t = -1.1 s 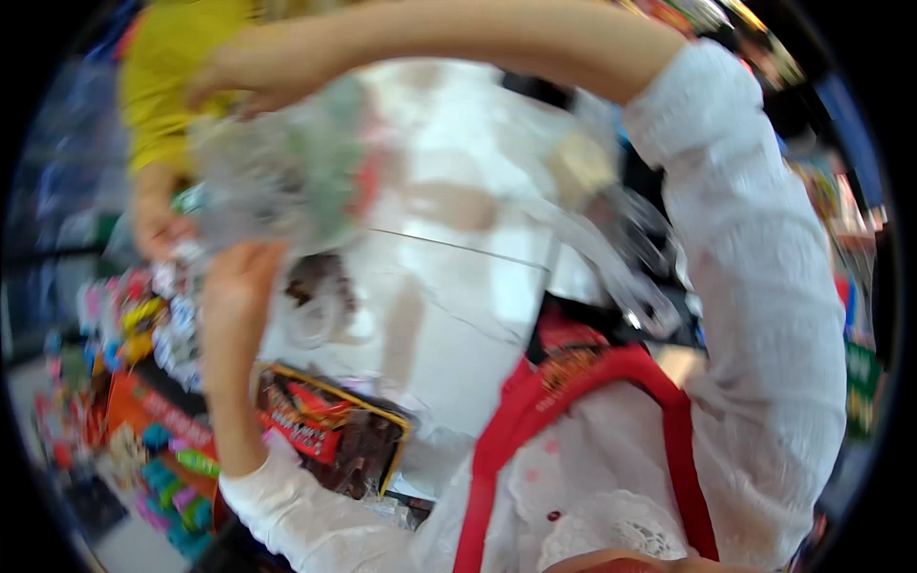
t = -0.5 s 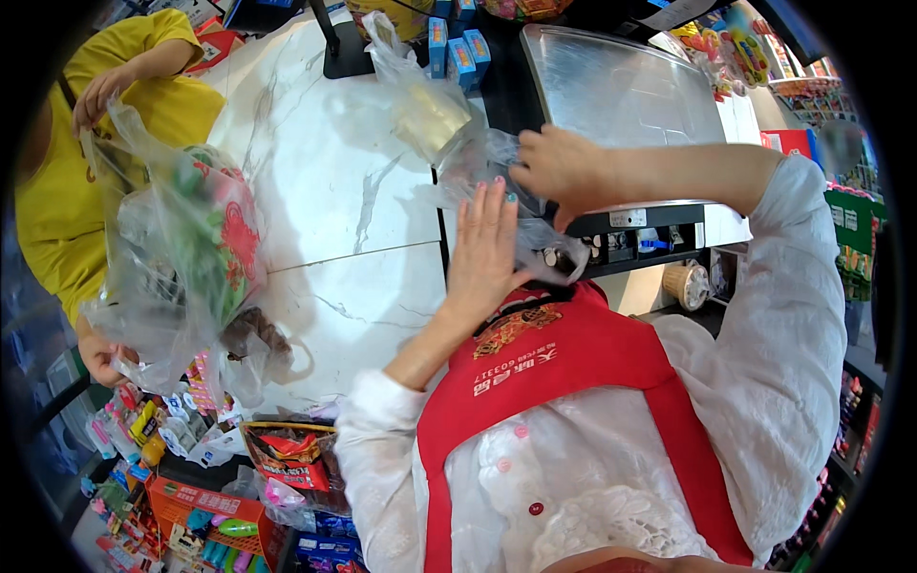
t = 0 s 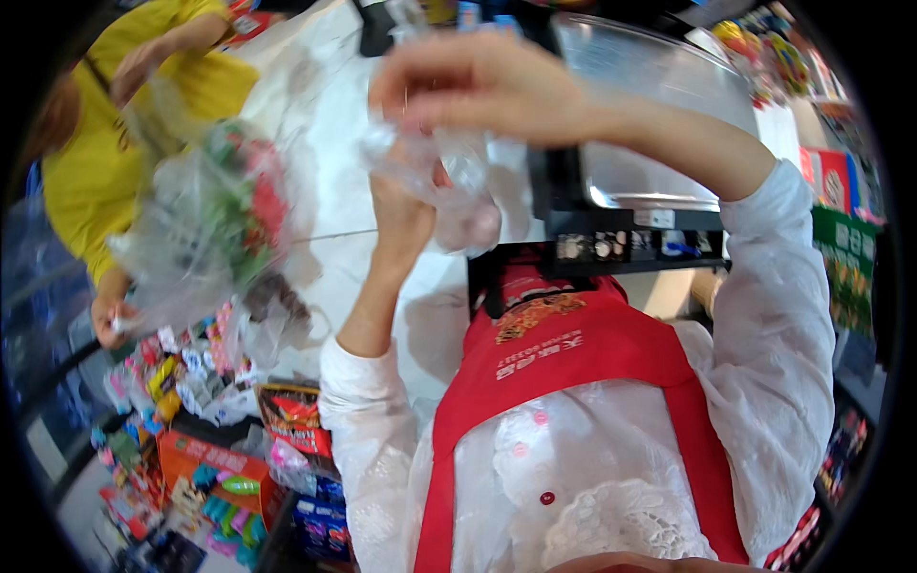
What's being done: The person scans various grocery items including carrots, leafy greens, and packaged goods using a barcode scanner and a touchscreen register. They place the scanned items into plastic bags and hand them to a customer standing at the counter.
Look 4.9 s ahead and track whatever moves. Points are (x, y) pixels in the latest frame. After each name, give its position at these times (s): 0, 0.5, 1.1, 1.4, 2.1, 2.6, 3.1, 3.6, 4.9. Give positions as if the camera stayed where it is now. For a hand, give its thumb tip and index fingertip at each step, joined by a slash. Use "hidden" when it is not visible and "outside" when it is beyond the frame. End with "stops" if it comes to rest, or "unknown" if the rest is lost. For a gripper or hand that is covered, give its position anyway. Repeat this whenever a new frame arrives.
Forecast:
large plastic shopping bag of groceries: (205, 222) (205, 222) (223, 202) (247, 182) (217, 177) (200, 199) (210, 192) (212, 198) (234, 181)
small clear bag of produce: (447, 186) (232, 190) (182, 152) hidden hidden hidden hidden hidden hidden
clear bag of pale yellow food: (466, 106) (466, 106) (466, 106) (466, 106) (466, 106) (441, 101) (165, 146) (211, 156) (204, 175)
left hand: (448, 167)/(436, 156) (249, 157)/(212, 139) (210, 122)/(201, 108) (215, 168)/(209, 164) (220, 147)/(204, 133) (247, 179)/(220, 162) (266, 217)/(260, 223) (272, 231)/(265, 240) (329, 228)/(312, 198)
right hand: (415, 137)/(390, 111) (270, 130)/(253, 128) (186, 97)/(187, 99) (253, 123)/(256, 118) (410, 99)/(366, 73) (439, 58)/(438, 59) (101, 110)/(98, 119) (143, 133)/(142, 141) (516, 136)/(497, 110)

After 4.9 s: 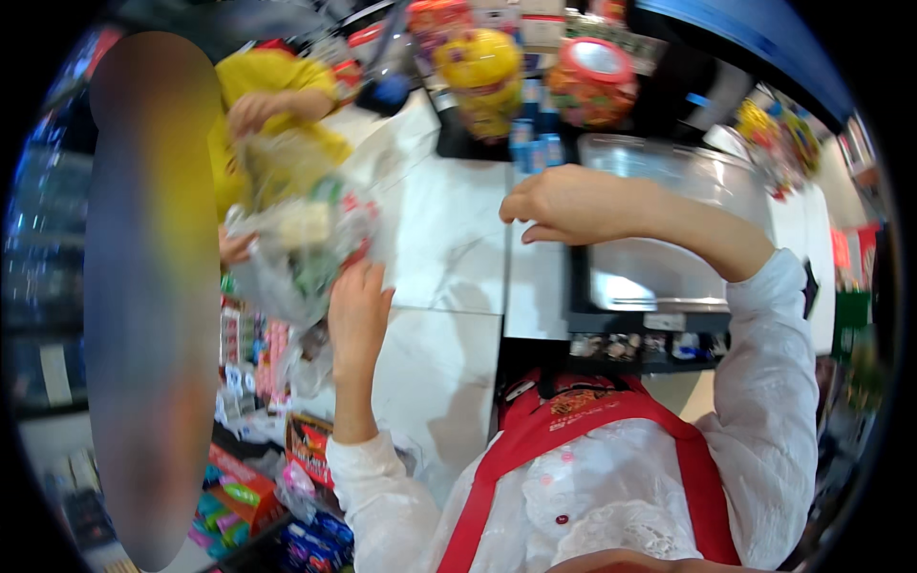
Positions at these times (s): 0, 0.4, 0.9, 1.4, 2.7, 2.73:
black pouch: hidden (796, 288) (796, 288) (795, 295) (798, 308) (798, 308)
left hand: (388, 292)/(380, 266) (636, 335)/(648, 318) (771, 377)/(782, 371) (741, 331)/(739, 312) (799, 298)/(801, 287) (799, 300)/(800, 289)
right hand: (533, 242)/(521, 220) (715, 324)/(711, 307) (786, 333)/(789, 324) (798, 295)/(803, 282) (816, 331)/(814, 328) (817, 332)/(816, 328)

